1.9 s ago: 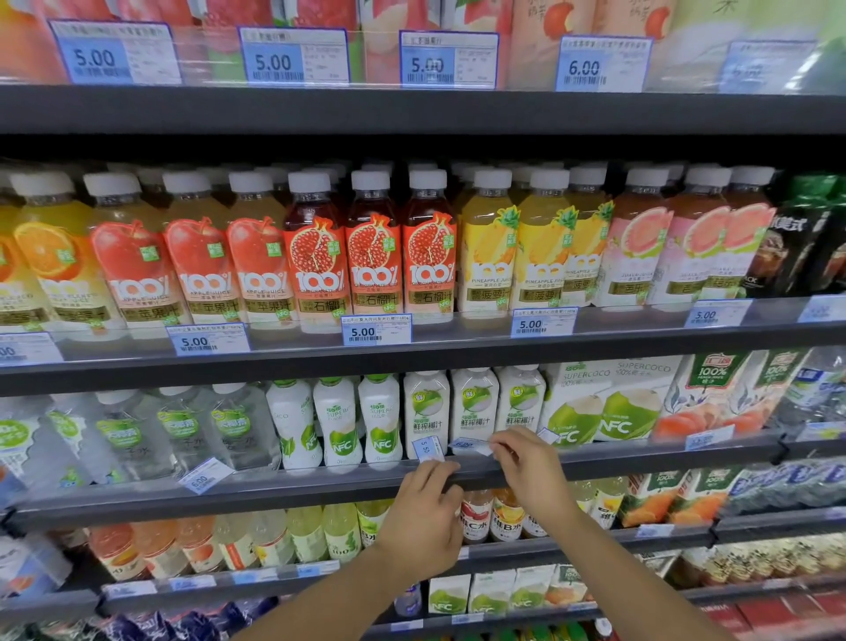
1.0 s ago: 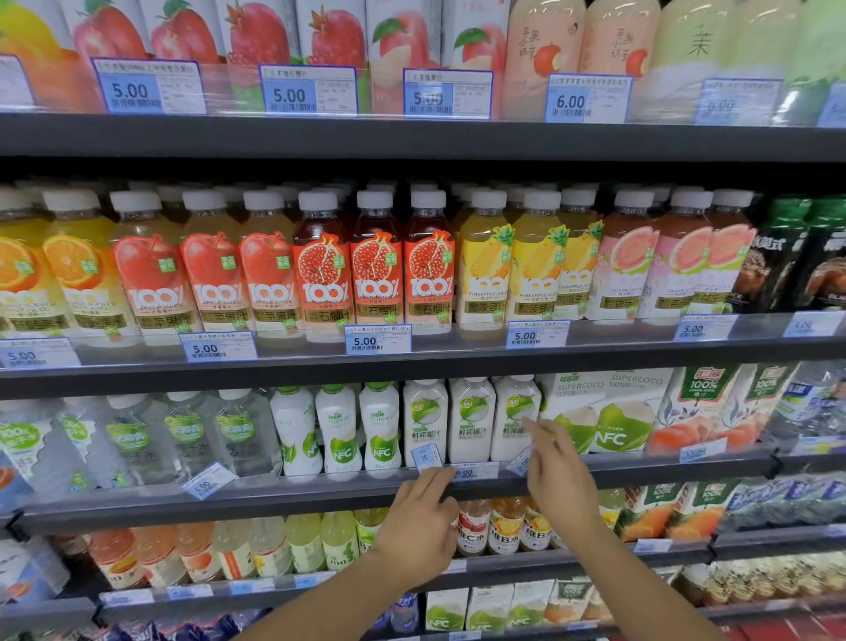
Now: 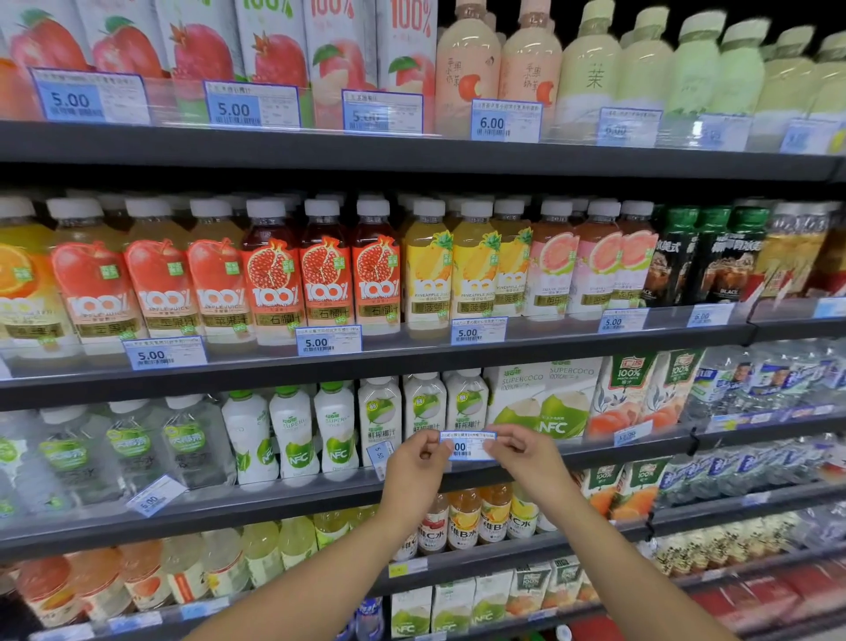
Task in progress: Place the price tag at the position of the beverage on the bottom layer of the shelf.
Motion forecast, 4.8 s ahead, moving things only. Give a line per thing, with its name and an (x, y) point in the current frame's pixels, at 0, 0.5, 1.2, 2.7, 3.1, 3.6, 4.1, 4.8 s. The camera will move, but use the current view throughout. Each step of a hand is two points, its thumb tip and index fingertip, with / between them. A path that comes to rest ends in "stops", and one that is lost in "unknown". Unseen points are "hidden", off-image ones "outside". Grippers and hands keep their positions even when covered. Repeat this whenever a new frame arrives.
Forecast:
blue and white 6.00 price tag: (467, 445) (390, 436) (198, 458) (169, 474) (161, 475) (149, 484) (158, 503) (152, 505)
blue and white price tag: (156, 496) (156, 496) hidden hidden hidden hidden hidden (278, 478)
left hand: (450, 443)/(452, 451) (372, 435)/(376, 440) (170, 459)/(175, 467) (103, 600)/(115, 573) (90, 572)/(122, 534) (96, 582)/(119, 546) (110, 576)/(121, 551) (235, 547)/(254, 510)
right hand: (486, 443)/(482, 431) (407, 432)/(402, 421) (218, 453)/(210, 446) (186, 480)/(177, 480) (178, 483)/(167, 481) (165, 490)/(153, 490) (181, 535)/(162, 517) (297, 482)/(291, 484)

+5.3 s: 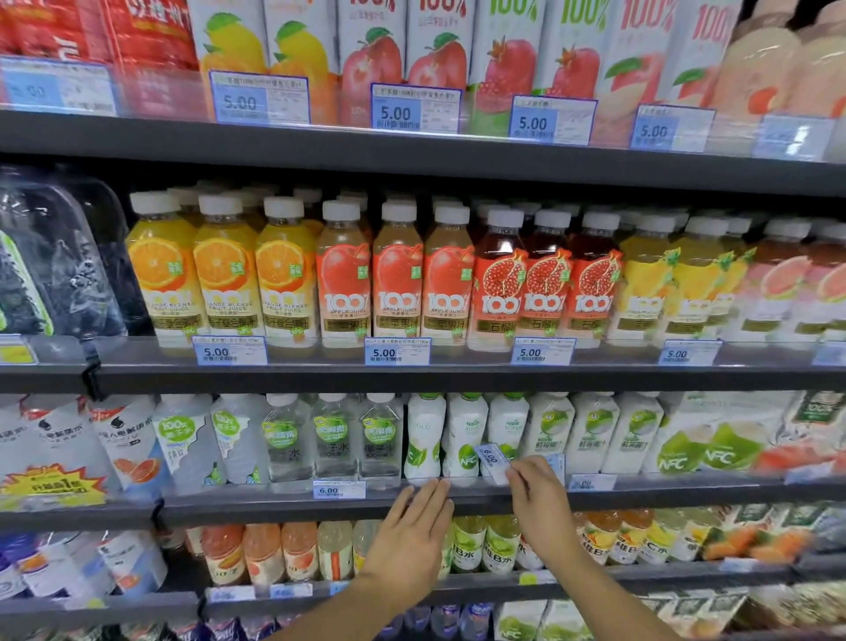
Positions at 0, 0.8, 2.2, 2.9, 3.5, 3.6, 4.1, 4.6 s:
blue and white price tag: (493, 461) hidden hidden (467, 487) stops
blue and white price tag: (555, 468) (555, 468) (539, 455) (277, 481) (225, 467) (221, 468) (218, 486) (224, 494)
left hand: (427, 563)/(439, 512) (440, 526)/(440, 520) (527, 467)/(525, 447) (216, 490)/(226, 492) (191, 559)/(211, 511) (193, 549)/(211, 508) (188, 537)/(200, 520) (181, 555)/(191, 534)
right hand: (511, 471)/(504, 477) (490, 485)/(478, 480) (548, 453)/(539, 443) (279, 470)/(275, 471) (234, 468)/(223, 461) (227, 469)/(223, 463) (210, 484)/(204, 484) (256, 528)/(221, 501)

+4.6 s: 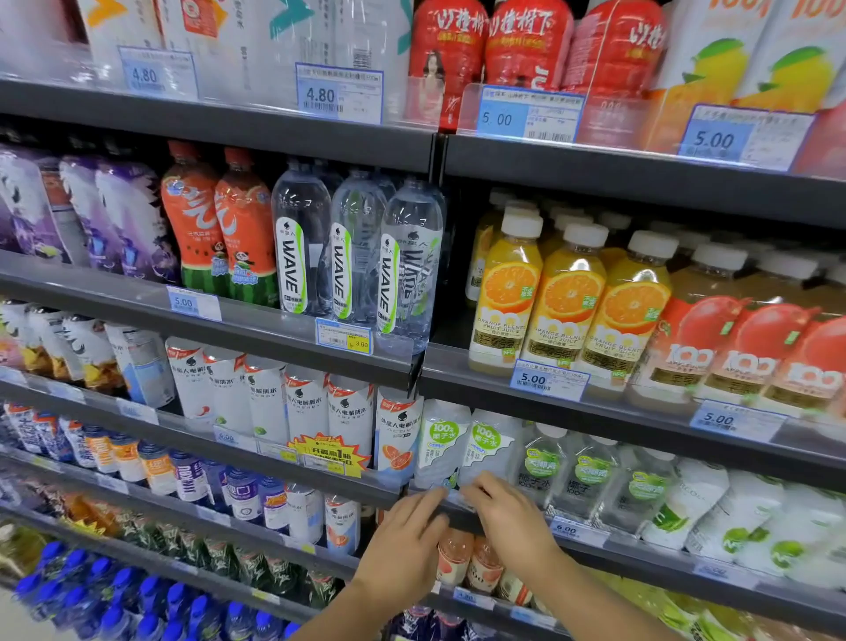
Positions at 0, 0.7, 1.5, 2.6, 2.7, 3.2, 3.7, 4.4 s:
left hand: (430, 551)/(438, 533) (481, 533)/(487, 510) outside outside outside outside outside outside
right hand: (497, 546)/(466, 509) (558, 554)/(558, 551) outside outside outside outside outside outside

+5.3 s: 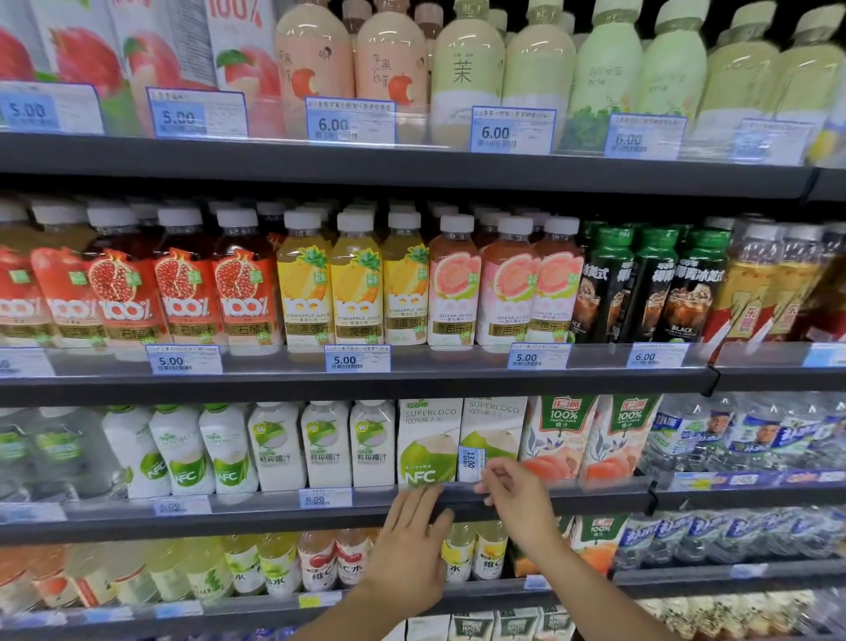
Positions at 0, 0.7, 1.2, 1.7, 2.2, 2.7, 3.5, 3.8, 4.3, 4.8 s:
blue and white 13.80 price tag: (471, 464) (466, 489) (461, 488) (459, 491) (461, 491) (450, 490) (463, 490) (462, 491) (471, 491) (484, 492)
left hand: (433, 561)/(444, 519) (442, 544)/(447, 506) (444, 540)/(454, 494) (444, 547)/(452, 505) (444, 538)/(451, 488) (429, 547)/(444, 507) (448, 508)/(452, 480) (436, 499)/(454, 478) (440, 501)/(454, 469) (476, 462)/(478, 448)
right hand: (488, 474)/(481, 471) (506, 534)/(477, 499) (490, 526)/(475, 507) (472, 488)/(469, 494) (472, 482)/(471, 494) (481, 489)/(483, 505) (491, 492)/(471, 488) (488, 489)/(471, 488) (510, 488)/(497, 489) (510, 465)/(499, 454)

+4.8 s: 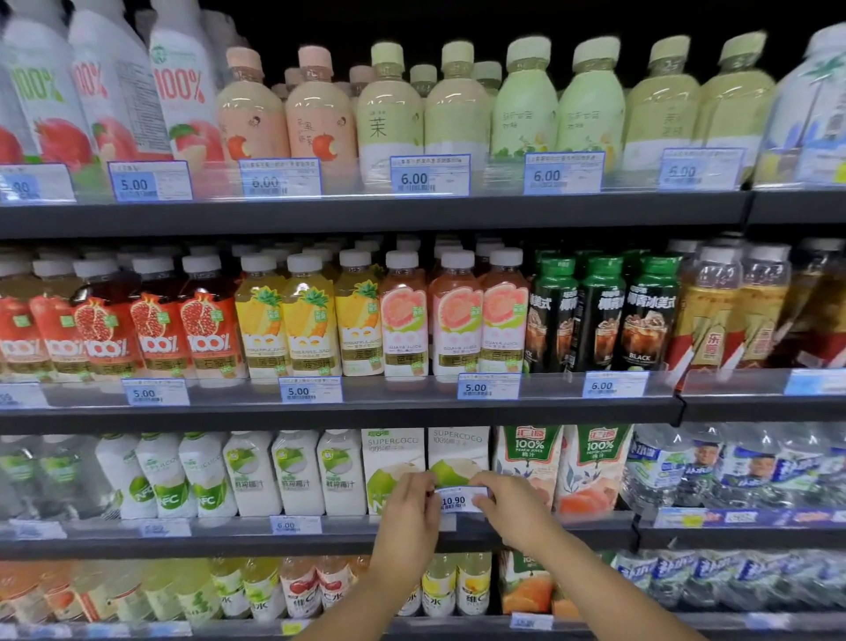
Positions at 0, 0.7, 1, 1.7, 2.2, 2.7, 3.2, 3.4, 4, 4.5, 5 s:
blue and white 10.90 price tag: (461, 500) (594, 494) (580, 490) (566, 491) (574, 496) (577, 503) (563, 519) (561, 516) (567, 512) (559, 523) (554, 521)
left hand: (437, 491)/(440, 477) (531, 614)/(541, 556) (541, 589)/(565, 538) (531, 621)/(544, 564) (545, 594)/(560, 555) (559, 578)/(558, 548) (556, 581)/(552, 554) (557, 578)/(553, 552) (553, 583)/(550, 562) (552, 580)/(547, 559) (551, 580)/(546, 569)
right hand: (474, 495)/(465, 484) (620, 497)/(600, 481) (604, 499)/(590, 487) (589, 494)/(577, 486) (597, 501)/(582, 486) (599, 510)/(587, 500) (585, 521)/(571, 507) (586, 519)/(569, 503) (590, 511)/(577, 503) (601, 557)/(572, 523) (590, 562)/(568, 530)

